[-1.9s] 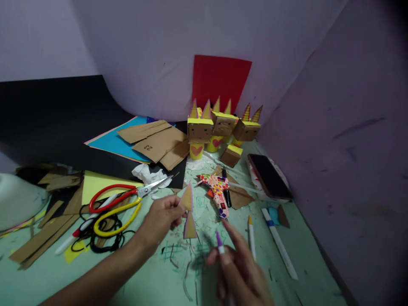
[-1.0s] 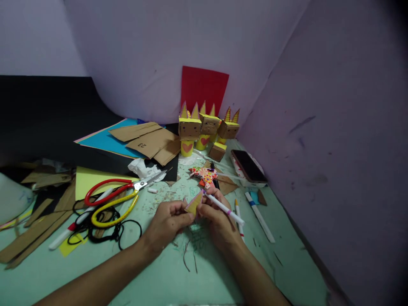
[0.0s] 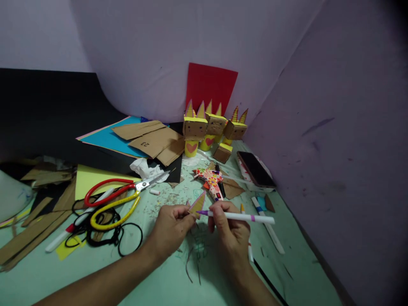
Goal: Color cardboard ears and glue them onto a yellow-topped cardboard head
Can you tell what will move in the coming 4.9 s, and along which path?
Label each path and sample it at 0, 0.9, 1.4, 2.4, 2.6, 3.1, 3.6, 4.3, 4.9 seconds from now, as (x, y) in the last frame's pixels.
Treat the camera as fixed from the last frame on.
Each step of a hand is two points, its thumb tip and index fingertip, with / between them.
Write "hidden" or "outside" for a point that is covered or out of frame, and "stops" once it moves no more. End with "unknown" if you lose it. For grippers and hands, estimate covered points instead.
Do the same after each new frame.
white marker with purple tip: (236, 217) (229, 216) (235, 213) (230, 217) (226, 219) (237, 211) (240, 210) (239, 209) (238, 213)
left hand: (200, 216)/(198, 225) (200, 216)/(193, 231) (198, 216)/(191, 230) (198, 213)/(190, 229) (197, 215)/(195, 228) (198, 218)/(190, 230) (196, 218)/(191, 230) stops
right hand: (216, 207)/(209, 217) (207, 207)/(203, 215) (213, 202)/(208, 209) (208, 206)/(203, 214) (205, 211)/(199, 217) (215, 199)/(210, 204) (220, 196)/(215, 201) (220, 198)/(214, 205) (218, 202)/(213, 209)

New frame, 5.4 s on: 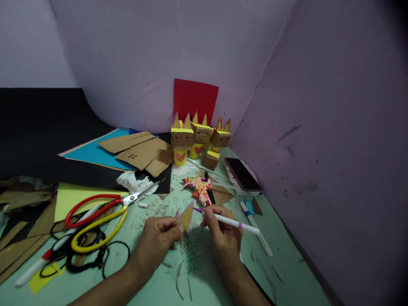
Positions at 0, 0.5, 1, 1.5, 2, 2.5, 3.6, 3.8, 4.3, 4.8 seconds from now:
white marker with purple tip: (226, 221) (221, 225) (219, 226) (216, 228) (210, 229) (191, 228) (200, 227) (212, 220) (225, 222) (220, 227)
triangular cardboard ear: (186, 217) (183, 213) (182, 212) (182, 214) (165, 199) (160, 204) (161, 207) stops
triangular cardboard ear: (177, 216) (177, 216) (177, 216) (177, 216) (177, 216) (178, 228) (184, 224) (191, 217) (184, 220) (187, 220)
left hand: (185, 227)/(182, 240) (185, 223)/(184, 235) (184, 222)/(183, 232) (184, 221)/(181, 232) (169, 209)/(164, 219) (164, 204)/(154, 207) (174, 232)/(184, 233) (184, 230)/(186, 224) (186, 229)/(178, 244) (190, 227)/(173, 246)
right hand: (206, 210)/(202, 216) (201, 218)/(198, 227) (200, 219)/(197, 228) (197, 222)/(195, 231) (198, 216)/(193, 208) (186, 241)/(179, 215) (185, 223)/(191, 216) (192, 222)/(202, 212) (209, 205)/(210, 195) (201, 217)/(196, 229)

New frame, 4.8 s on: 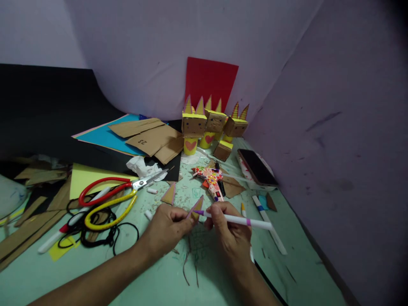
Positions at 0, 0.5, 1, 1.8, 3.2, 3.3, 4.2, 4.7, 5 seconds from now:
white marker with purple tip: (233, 219) (239, 217) (242, 218) (240, 218) (234, 216) (237, 216) (239, 223) (232, 225) (234, 222)
left hand: (200, 217)/(182, 233) (196, 220)/(182, 235) (196, 220)/(185, 237) (195, 223)/(187, 239) (196, 217)/(190, 229) (196, 216)/(189, 228) (195, 215)/(188, 228) (193, 211)/(186, 226) (192, 215)/(187, 229)
right hand: (212, 207)/(206, 219) (217, 203)/(211, 213) (219, 203)/(212, 213) (220, 201)/(212, 208) (215, 206)/(210, 219) (217, 205)/(212, 217) (216, 209)/(211, 218) (209, 214)/(205, 224) (212, 211)/(207, 222)

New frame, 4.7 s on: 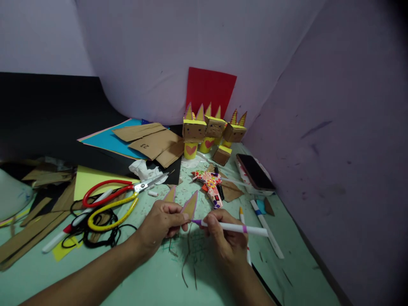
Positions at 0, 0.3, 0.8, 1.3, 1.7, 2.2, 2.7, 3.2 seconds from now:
white marker with purple tip: (230, 227) (232, 224) (241, 223) (238, 221) (238, 220) (246, 222) (239, 223) (224, 227)
left hand: (193, 214)/(186, 228) (192, 217)/(186, 231) (194, 221)/(190, 231) (194, 222)/(190, 233) (194, 221)/(190, 232) (193, 219)/(188, 229) (194, 219)/(182, 234) (191, 212)/(179, 225)
right hand: (208, 216)/(204, 227) (211, 214)/(206, 224) (218, 209)/(214, 209) (219, 208)/(212, 218) (218, 207)/(212, 216) (226, 207)/(218, 213) (220, 210)/(212, 221) (211, 212)/(207, 204)

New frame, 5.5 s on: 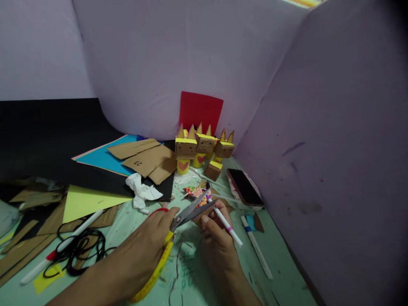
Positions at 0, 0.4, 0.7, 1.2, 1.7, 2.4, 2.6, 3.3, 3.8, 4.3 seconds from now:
white marker with purple tip: (225, 223) (224, 226) (222, 227) (222, 228) (215, 225) (203, 232) (200, 235) (215, 222) (212, 220) (213, 220)
triangular cardboard ear: (203, 216) hidden hidden hidden (191, 222) (177, 232) (176, 230) (174, 236) stops
scissors with red and yellow handles: (167, 232) (166, 238) (164, 238) (163, 239) (137, 231) (93, 218) stops
left hand: (163, 240)/(181, 214) (151, 254)/(176, 218) (150, 248)/(173, 218) (148, 247)/(173, 218) unknown
right hand: (205, 216)/(214, 208) (202, 219)/(213, 213) (199, 221)/(210, 215) (199, 221)/(208, 213) (195, 221)/(204, 215) (181, 231)/(193, 219) (178, 234)/(191, 223) (203, 214)/(197, 223) stops

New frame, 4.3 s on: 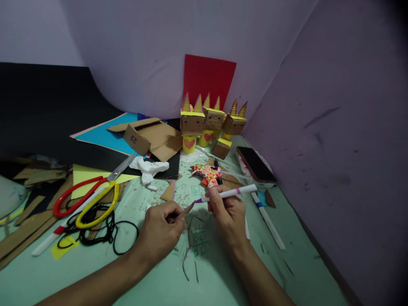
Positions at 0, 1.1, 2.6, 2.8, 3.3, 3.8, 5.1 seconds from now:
white marker with purple tip: (226, 194) (227, 191) (222, 191) (219, 192) (221, 190) (211, 196) (213, 201)
triangular cardboard ear: (184, 212) (180, 205) stops
left hand: (185, 217)/(183, 225) (184, 211)/(179, 216) (184, 211)/(188, 195) (184, 211)/(189, 197) (184, 212)/(189, 198) (187, 210)/(189, 201) (187, 207)/(188, 202)
right hand: (211, 189)/(206, 199) (215, 185)/(214, 189) (211, 186)/(209, 187) (211, 187)/(208, 189) (213, 185)/(210, 187) (202, 193)/(200, 196) (200, 197)/(198, 200)

